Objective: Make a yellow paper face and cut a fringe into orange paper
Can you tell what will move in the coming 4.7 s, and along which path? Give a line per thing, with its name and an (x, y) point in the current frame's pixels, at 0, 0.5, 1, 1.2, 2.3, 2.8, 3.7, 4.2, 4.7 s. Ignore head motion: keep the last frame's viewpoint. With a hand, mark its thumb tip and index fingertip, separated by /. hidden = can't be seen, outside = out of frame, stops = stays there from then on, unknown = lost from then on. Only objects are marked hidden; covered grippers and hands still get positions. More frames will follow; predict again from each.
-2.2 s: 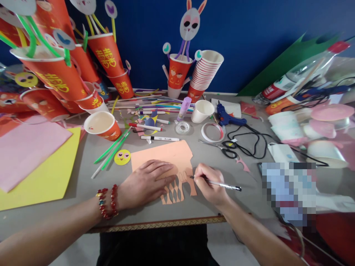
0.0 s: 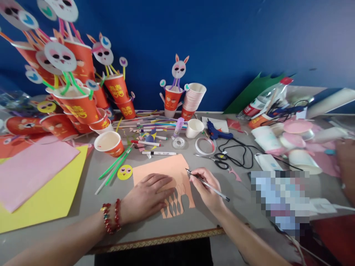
clear pen with black ends: (208, 185) (196, 166) (183, 165) (178, 166) (173, 158) (155, 148) (153, 151) stops
left hand: (165, 202)/(176, 191) (165, 204)/(174, 194) (162, 202)/(170, 199) (160, 198)/(167, 198) (161, 197)/(164, 198) (155, 186)/(157, 188) (133, 160)/(139, 144) (133, 159)/(138, 142) (136, 160)/(140, 143)
right hand: (193, 177)/(192, 177) (185, 163)/(180, 161) (170, 163)/(170, 163) (172, 163)/(168, 162) (169, 159)/(162, 151) (157, 152)/(152, 150) (154, 153)/(146, 151) (152, 156)/(144, 152) (152, 155)/(147, 154)

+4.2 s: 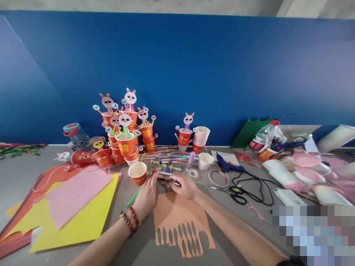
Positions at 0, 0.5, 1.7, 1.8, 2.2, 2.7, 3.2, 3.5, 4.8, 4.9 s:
clear pen with black ends: (169, 181) (170, 181) (170, 174) (171, 173) (171, 182) stops
white marker with red ends: (163, 173) (163, 173) (163, 173) (163, 173) (163, 173) (163, 173) (165, 172) (175, 187) outside outside
left hand: (155, 187)/(160, 171) (158, 187)/(162, 172) (157, 188)/(161, 175) (157, 186)/(161, 174) (161, 185)/(165, 182) (163, 190)/(167, 183) (162, 190)/(168, 183) (164, 190)/(167, 185) outside outside
right hand: (171, 184)/(164, 180) (172, 183)/(167, 182) (169, 173)/(166, 174) (172, 172)/(167, 174) (180, 177)/(172, 179) (178, 179)/(174, 177) (174, 173)/(174, 173) (184, 187)/(185, 189) outside unknown

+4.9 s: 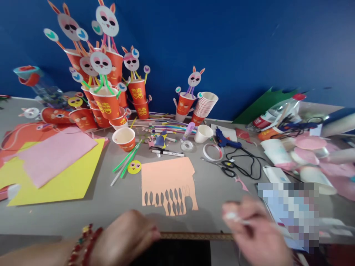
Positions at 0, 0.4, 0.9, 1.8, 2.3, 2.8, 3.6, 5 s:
white marker with red ends: (213, 239) (210, 191) (207, 191) (209, 194) (195, 201) (174, 202) (164, 142) (168, 143)
left hand: (162, 236)/(151, 245) (178, 206)/(181, 203) (177, 200)/(184, 195) (178, 196)/(182, 190) (179, 200)/(180, 196) (174, 207)/(173, 198) (163, 175)/(165, 165) (167, 180)/(171, 180)

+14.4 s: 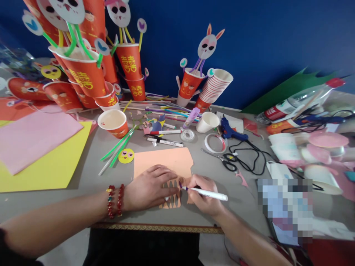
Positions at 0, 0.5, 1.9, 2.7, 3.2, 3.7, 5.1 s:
white marker with purple tip: (205, 192) (205, 191) (209, 190) (208, 190) (209, 192) (213, 191) (209, 189)

